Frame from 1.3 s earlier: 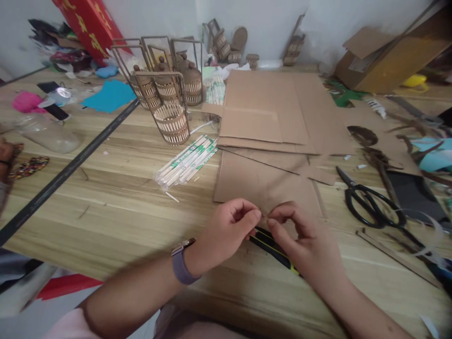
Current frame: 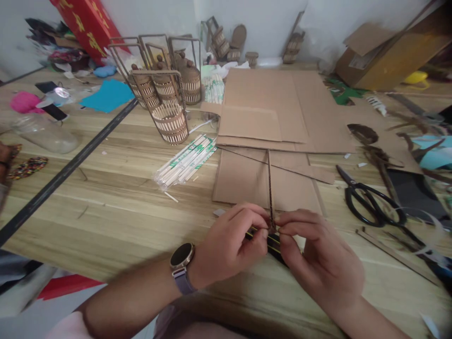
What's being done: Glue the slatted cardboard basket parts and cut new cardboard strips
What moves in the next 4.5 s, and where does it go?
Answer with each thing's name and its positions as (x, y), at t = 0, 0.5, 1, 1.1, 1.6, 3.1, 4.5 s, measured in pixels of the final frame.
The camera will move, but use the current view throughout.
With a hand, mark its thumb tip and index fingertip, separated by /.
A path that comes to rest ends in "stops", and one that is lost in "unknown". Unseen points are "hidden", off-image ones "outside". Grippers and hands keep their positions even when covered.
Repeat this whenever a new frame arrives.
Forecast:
thin brown cardboard strip: (270, 191) (266, 186) (260, 183) (259, 185) (264, 186) (268, 186) (264, 189)
left hand: (265, 230)/(266, 237) (272, 237)/(270, 243) (267, 230)/(266, 238) (267, 229)/(266, 239) (266, 230)/(265, 241) (265, 220)/(265, 229) (263, 224)/(263, 238)
right hand: (283, 229)/(280, 235) (279, 237)/(276, 240) (276, 224)/(273, 229) (276, 223)/(275, 228) (283, 221)/(280, 228) (270, 223)/(270, 221) (271, 222)/(269, 226)

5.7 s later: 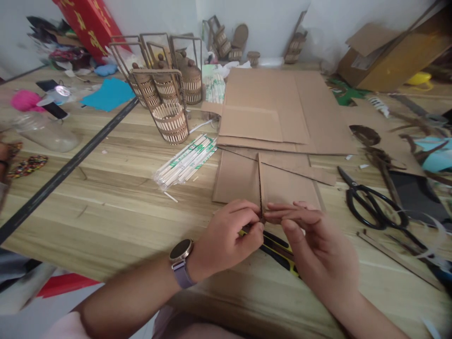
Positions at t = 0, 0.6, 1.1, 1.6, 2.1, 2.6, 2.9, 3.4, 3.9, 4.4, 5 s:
thin brown cardboard strip: (261, 192) (263, 193) (264, 196) (264, 195) (263, 197) (261, 197) (262, 197) (261, 200) (261, 201) (264, 199) (266, 203)
left hand: (262, 224)/(260, 234) (260, 223)/(259, 235) (264, 227)/(263, 238) (263, 219)/(260, 230) (260, 224)/(259, 237) (266, 221)/(261, 236) (262, 221)/(258, 238) (266, 228)/(261, 243) (267, 231)/(264, 246) (263, 221)/(259, 237) (265, 229)/(260, 243)
right hand: (280, 221)/(276, 222) (273, 221)/(271, 221) (283, 216)/(280, 220) (267, 227)/(271, 224) (275, 220)/(277, 225) (271, 221)/(271, 224) (268, 221)/(266, 224) (279, 218)/(273, 223) (285, 215)/(277, 221) (270, 222)/(269, 223) (282, 220)/(273, 222)

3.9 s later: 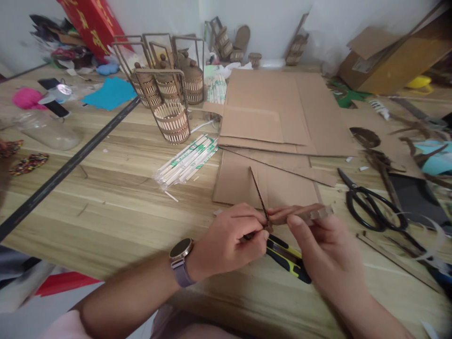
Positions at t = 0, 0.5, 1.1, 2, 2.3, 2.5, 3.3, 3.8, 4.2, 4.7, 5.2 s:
left hand: (268, 232)/(265, 247) (263, 221)/(260, 237) (266, 229)/(260, 243) (266, 229)/(265, 243) (271, 229)/(263, 238) (263, 222)/(261, 238) (267, 228)/(261, 237) (262, 225)/(258, 237) (265, 227)/(261, 238) (265, 223)/(261, 236) (263, 227)/(259, 240)
right hand: (286, 216)/(277, 221) (271, 222)/(270, 224) (283, 220)/(273, 222) (283, 217)/(275, 222) (279, 224)/(275, 226) (272, 226)/(271, 226) (280, 227)/(275, 228) (271, 225)/(270, 228) (280, 223)/(277, 226) (271, 225)/(271, 226) (280, 224)/(279, 227)

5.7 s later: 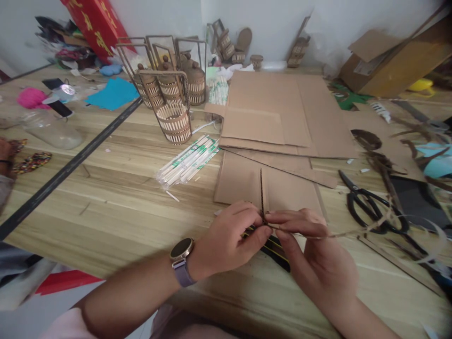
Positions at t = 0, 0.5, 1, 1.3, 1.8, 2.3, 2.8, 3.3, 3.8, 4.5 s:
left hand: (271, 229)/(261, 238) (264, 229)/(258, 242) (267, 222)/(258, 237) (266, 225)/(259, 241) (269, 225)/(262, 233) (261, 224)/(258, 239) (268, 226)/(261, 236) (263, 227)/(259, 241) (265, 225)/(260, 237) (269, 231)/(262, 240)

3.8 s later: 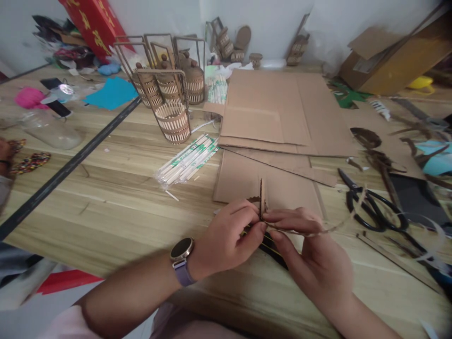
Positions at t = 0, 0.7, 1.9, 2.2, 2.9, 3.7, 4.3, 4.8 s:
left hand: (264, 224)/(259, 236) (268, 230)/(261, 239) (265, 230)/(264, 231) (261, 231)/(263, 234) (268, 225)/(257, 237) (258, 218)/(254, 231) (262, 218)/(255, 228) (262, 217)/(256, 226)
right hand: (273, 228)/(274, 229) (280, 229)/(283, 231) (276, 230)/(276, 234) (274, 232)/(275, 237) (277, 229)/(278, 230) (280, 225)/(278, 223) (274, 224)/(270, 225) (279, 223)/(275, 222)

